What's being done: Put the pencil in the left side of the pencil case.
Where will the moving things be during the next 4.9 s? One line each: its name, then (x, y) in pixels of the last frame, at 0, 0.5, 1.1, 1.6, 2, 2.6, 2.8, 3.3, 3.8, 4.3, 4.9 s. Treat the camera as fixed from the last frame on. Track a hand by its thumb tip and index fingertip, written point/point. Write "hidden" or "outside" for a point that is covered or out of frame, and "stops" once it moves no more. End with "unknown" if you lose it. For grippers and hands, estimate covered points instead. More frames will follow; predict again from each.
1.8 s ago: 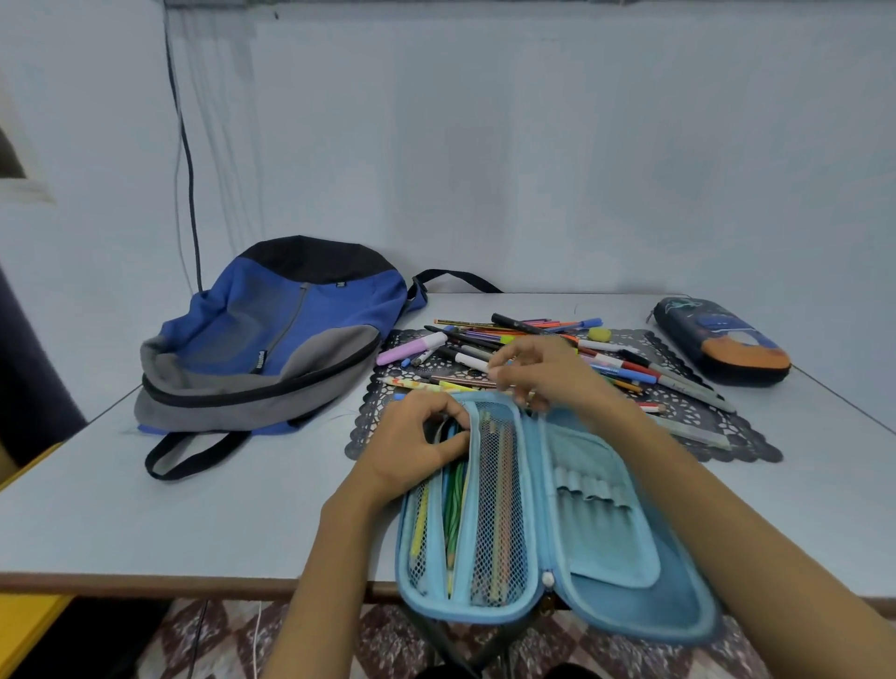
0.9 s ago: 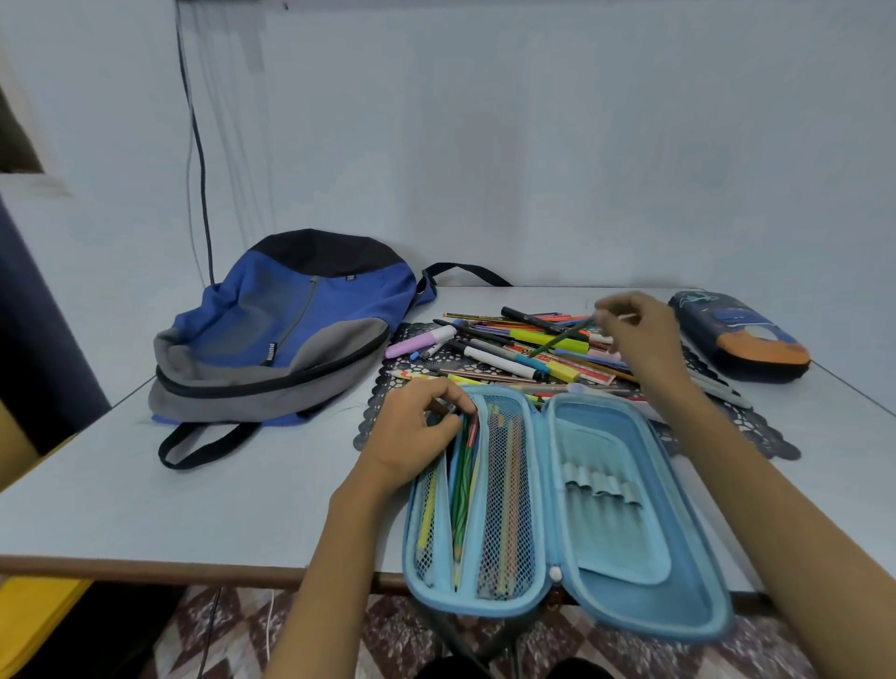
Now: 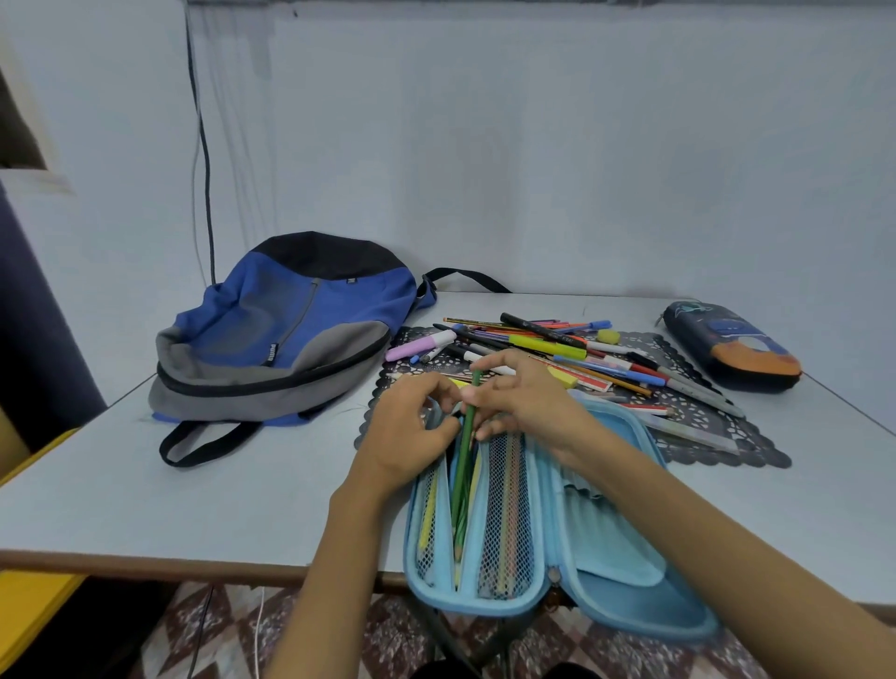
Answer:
green pencil: (465, 448) (456, 485) (462, 495) (462, 495) (462, 495) (462, 495) (462, 495) (462, 495) (462, 495) (462, 495) hidden
orange pencil: hidden hidden hidden hidden hidden (612, 367) (604, 346) (487, 391) (473, 456) (472, 477) hidden
left hand: (453, 417)/(458, 403) (451, 413)/(464, 395) (457, 407)/(465, 397) (461, 409)/(472, 399) (459, 407)/(471, 405) (459, 409)/(472, 409) (461, 410)/(471, 410) (461, 413)/(469, 413) (467, 413)/(466, 413) (474, 438)/(474, 426) (476, 441)/(474, 423)
right hand: (458, 396)/(469, 373) (457, 421)/(456, 399) (453, 423)/(459, 424) (475, 413)/(481, 406) (633, 392)/(627, 380) (637, 374)/(627, 369) (639, 323)/(643, 309) (502, 336)/(508, 317) (460, 412)/(463, 399) (467, 433)/(467, 405) (474, 430)/(457, 391)

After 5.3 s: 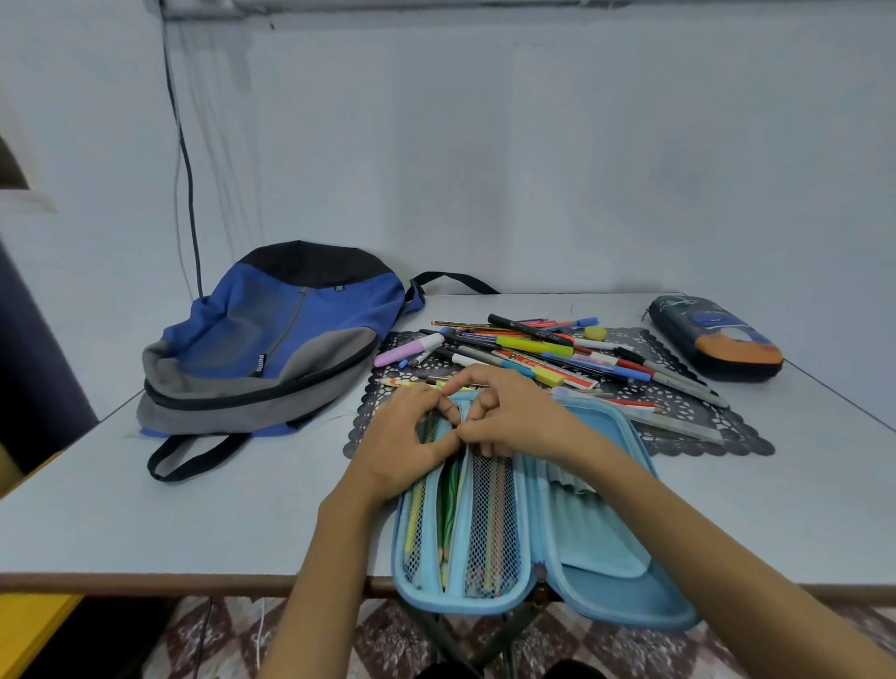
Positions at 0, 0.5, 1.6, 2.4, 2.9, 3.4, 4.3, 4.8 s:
dark red pencil: hidden hidden hidden hidden hidden hidden (557, 302) (459, 387)
left hand: (465, 429)/(461, 421) (445, 415)/(450, 415) (447, 412)/(455, 416) (447, 414)/(458, 419) (448, 415)/(458, 418) (438, 415)/(448, 408) stops
right hand: (463, 431)/(443, 398) (469, 423)/(453, 397) (570, 354)/(557, 357) (572, 353)/(562, 340) (575, 349)/(567, 353) (580, 351)/(571, 354) (561, 305)/(551, 287) (461, 343)/(459, 321)

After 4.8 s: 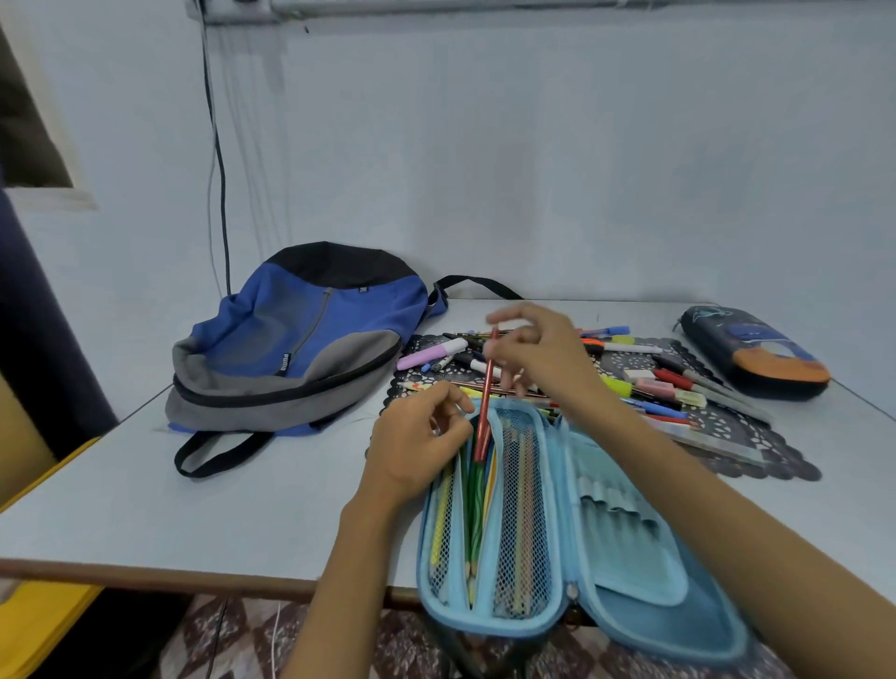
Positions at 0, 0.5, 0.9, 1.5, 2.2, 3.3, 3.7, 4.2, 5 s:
dark red pencil: (486, 395) (479, 476) (480, 487) (477, 484) (478, 474) (478, 474) hidden hidden hidden
black pencil with red end: hidden hidden hidden hidden hidden (522, 338) (476, 454) (478, 489) (474, 468)
right hand: (488, 350)/(487, 327) (469, 423)/(470, 393) (475, 454)/(467, 405) (467, 450)/(467, 409) (547, 361)/(537, 363) (549, 284)/(546, 282) (470, 381)/(472, 381) (474, 434)/(469, 415) (469, 432)/(467, 414)

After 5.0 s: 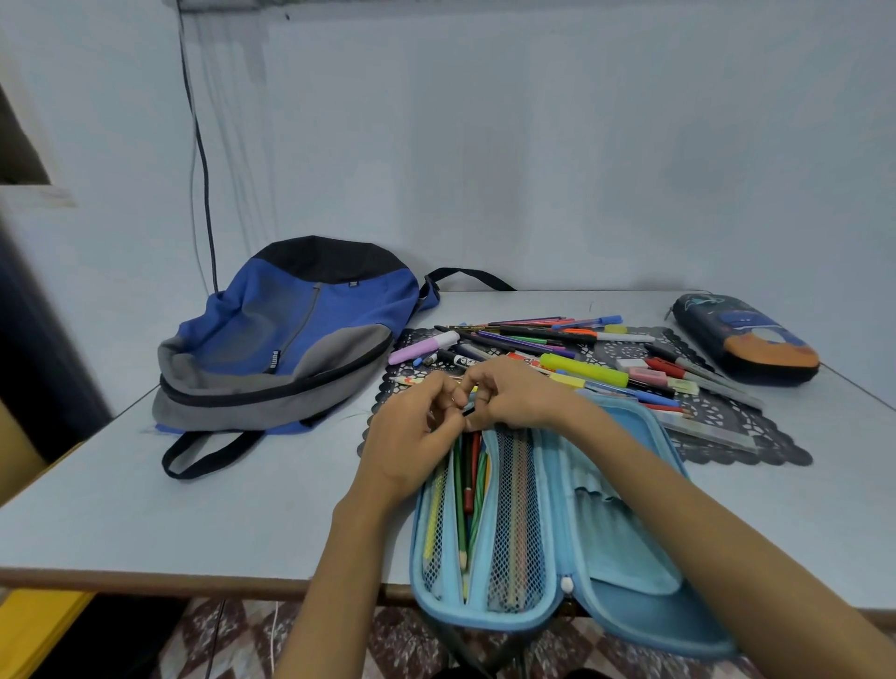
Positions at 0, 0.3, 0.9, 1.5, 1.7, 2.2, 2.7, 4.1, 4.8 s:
pale pink pencil: hidden hidden hidden hidden hidden hidden hidden (490, 342) (481, 467)
right hand: (462, 426)/(460, 408) (459, 443)/(456, 413) (457, 462)/(457, 415) (477, 447)/(457, 415) (490, 436)/(459, 411) (517, 375)/(500, 376) (552, 381)/(528, 380) (492, 322)/(496, 263) (465, 450)/(470, 408)

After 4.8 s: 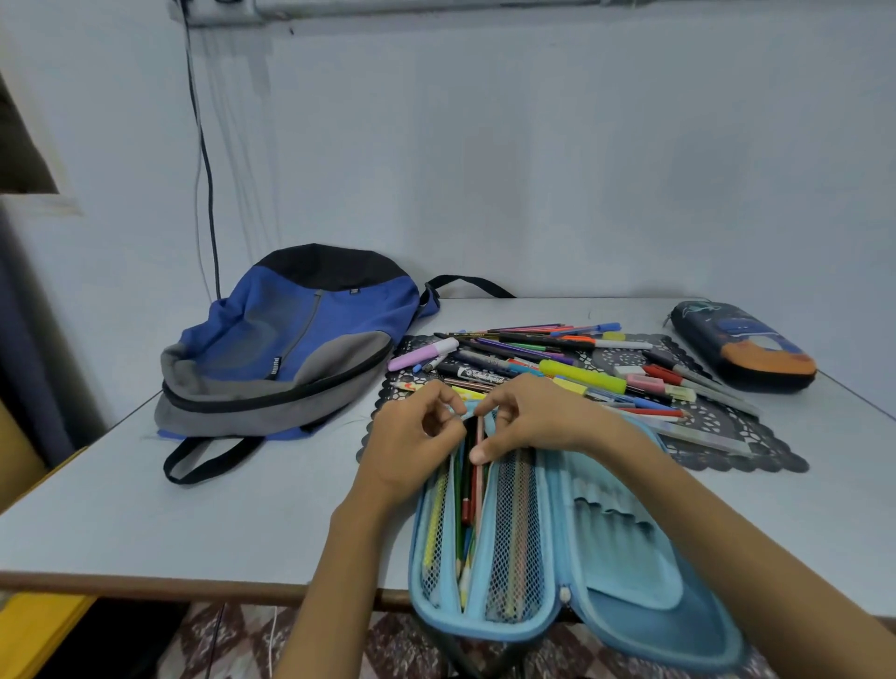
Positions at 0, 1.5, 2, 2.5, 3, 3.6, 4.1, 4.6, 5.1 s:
pale pink pencil: (479, 473) (470, 493) stops
bright red-orange pencil: (655, 412) hidden (635, 414) (641, 417) (630, 411) (551, 360) (473, 469) (468, 498) (461, 507)
right hand: (463, 456)/(468, 414) (494, 425)/(495, 404) (648, 415)/(627, 409) (666, 416)/(634, 411) (647, 412)/(645, 414) (584, 309)/(586, 306) (467, 399)/(471, 390) (456, 432)/(469, 410) (455, 458)/(469, 430)

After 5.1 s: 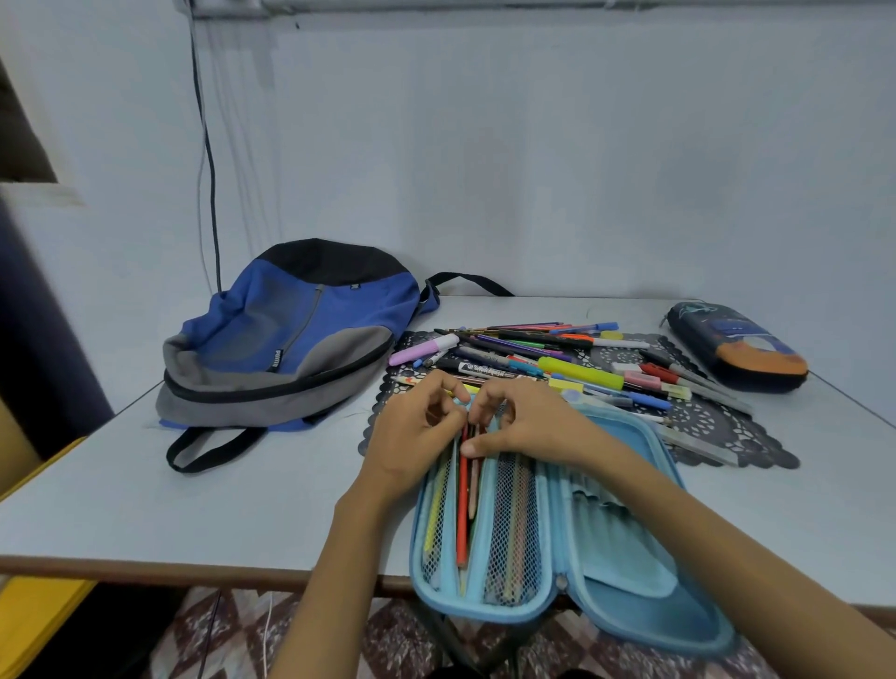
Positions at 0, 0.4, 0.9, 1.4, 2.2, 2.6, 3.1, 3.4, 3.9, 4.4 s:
left hand: (459, 413)/(467, 401) (459, 414)/(467, 399) (459, 414)/(467, 398) (458, 409)/(459, 391) (478, 437)/(487, 409) (493, 452)/(493, 418) (489, 464)/(495, 413) (489, 464)/(494, 418) (477, 464)/(497, 423) (482, 470)/(496, 420)
right hand: (457, 450)/(471, 423) (456, 448)/(467, 445) (453, 464)/(467, 448) (451, 477)/(466, 442) (491, 464)/(473, 461) (487, 460)/(480, 458) (478, 454)/(474, 450) stops

